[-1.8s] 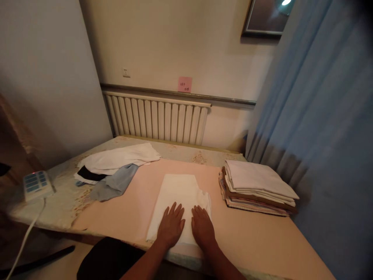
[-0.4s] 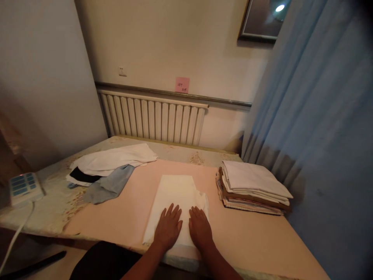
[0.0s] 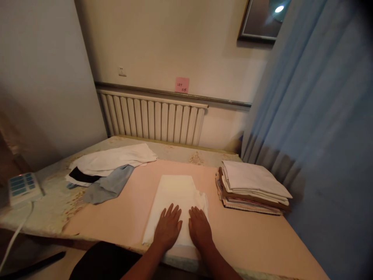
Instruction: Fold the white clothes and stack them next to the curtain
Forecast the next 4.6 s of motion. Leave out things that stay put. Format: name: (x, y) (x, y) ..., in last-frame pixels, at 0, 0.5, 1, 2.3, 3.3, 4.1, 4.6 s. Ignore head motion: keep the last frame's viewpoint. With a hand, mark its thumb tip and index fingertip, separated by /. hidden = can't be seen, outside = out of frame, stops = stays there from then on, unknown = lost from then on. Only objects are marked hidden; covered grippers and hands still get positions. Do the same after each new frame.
left hand: (180, 221)/(182, 210) (180, 221)/(182, 210) (180, 221)/(182, 210) (180, 221)/(182, 211) (177, 209)/(174, 198) (171, 184)/(167, 178) (169, 188)/(167, 181)
right hand: (192, 219)/(189, 211) (192, 219)/(189, 211) (192, 219)/(189, 211) (184, 222)/(181, 213) (191, 221)/(189, 210) stops

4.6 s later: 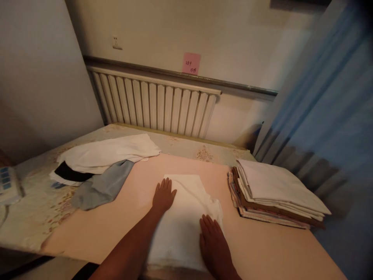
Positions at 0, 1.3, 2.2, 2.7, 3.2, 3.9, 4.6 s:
left hand: (175, 190)/(171, 180) (173, 188)/(168, 179) (173, 188)/(169, 179) (170, 206)/(167, 194) (166, 225)/(164, 210) (161, 238)/(162, 221) (161, 237)/(162, 221)
right hand: (204, 235)/(199, 220) (204, 235)/(199, 221) (204, 235)/(200, 221) (205, 236)/(201, 222) (204, 236)/(201, 223) (209, 243)/(206, 229) (219, 253)/(217, 236)

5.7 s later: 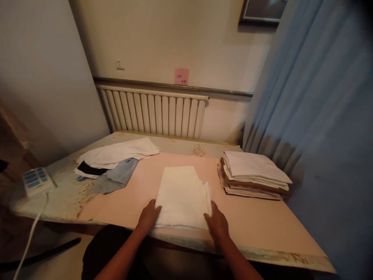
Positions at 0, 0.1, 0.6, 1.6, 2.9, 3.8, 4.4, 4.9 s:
left hand: (158, 206)/(156, 202) (157, 208)/(156, 201) (183, 204)/(184, 194) (182, 203)/(183, 193) (178, 200)/(178, 190) stops
right hand: (208, 214)/(213, 202) (209, 214)/(213, 202) (210, 215)/(212, 202) (199, 199)/(198, 191) (183, 178)/(185, 172) (198, 202)/(197, 193) (204, 204)/(204, 195) (205, 204)/(205, 196)

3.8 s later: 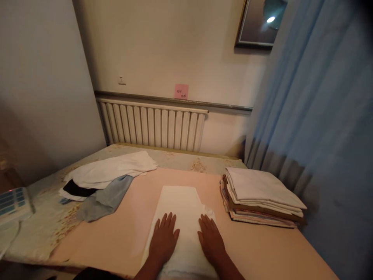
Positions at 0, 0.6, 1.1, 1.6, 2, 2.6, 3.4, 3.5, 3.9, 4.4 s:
left hand: (177, 230)/(176, 216) (177, 229)/(176, 216) (177, 228)/(176, 216) (177, 228)/(176, 216) (177, 228)/(176, 216) (177, 228)/(176, 216) (177, 228)/(175, 216) (177, 228)/(175, 216) (158, 223)/(156, 219) (162, 222)/(160, 224)
right hand: (201, 231)/(198, 219) (207, 235)/(207, 223) (208, 235)/(208, 224) (208, 235)/(208, 223) (208, 235)/(208, 224) (208, 235)/(208, 224) (209, 238)/(210, 226) (211, 241)/(211, 228) (217, 240)/(219, 229) (209, 236)/(206, 230)

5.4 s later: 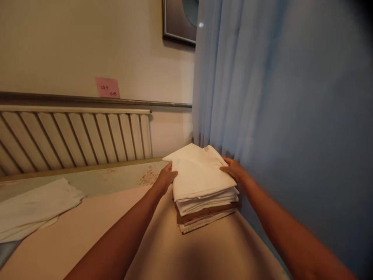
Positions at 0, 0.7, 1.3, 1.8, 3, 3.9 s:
folded white garment: (198, 171) (203, 181) (203, 183) stops
left hand: (179, 174)/(180, 162) (188, 185)/(183, 180) unknown
right hand: (221, 168)/(218, 159) (224, 181)/(224, 171) (226, 174)/(226, 167) (197, 182)/(197, 176) (210, 179)/(211, 173) (202, 199)/(203, 187)

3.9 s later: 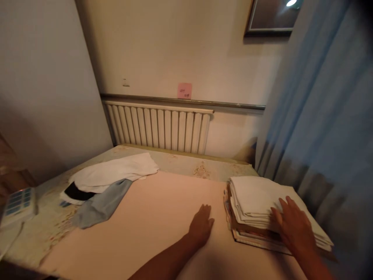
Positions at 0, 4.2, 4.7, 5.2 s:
white shirt with black collar: (105, 176) hidden (164, 235) (170, 227)
left hand: (211, 218)/(210, 207) (170, 252)/(172, 242) (149, 267)/(154, 243) (150, 234)/(158, 227)

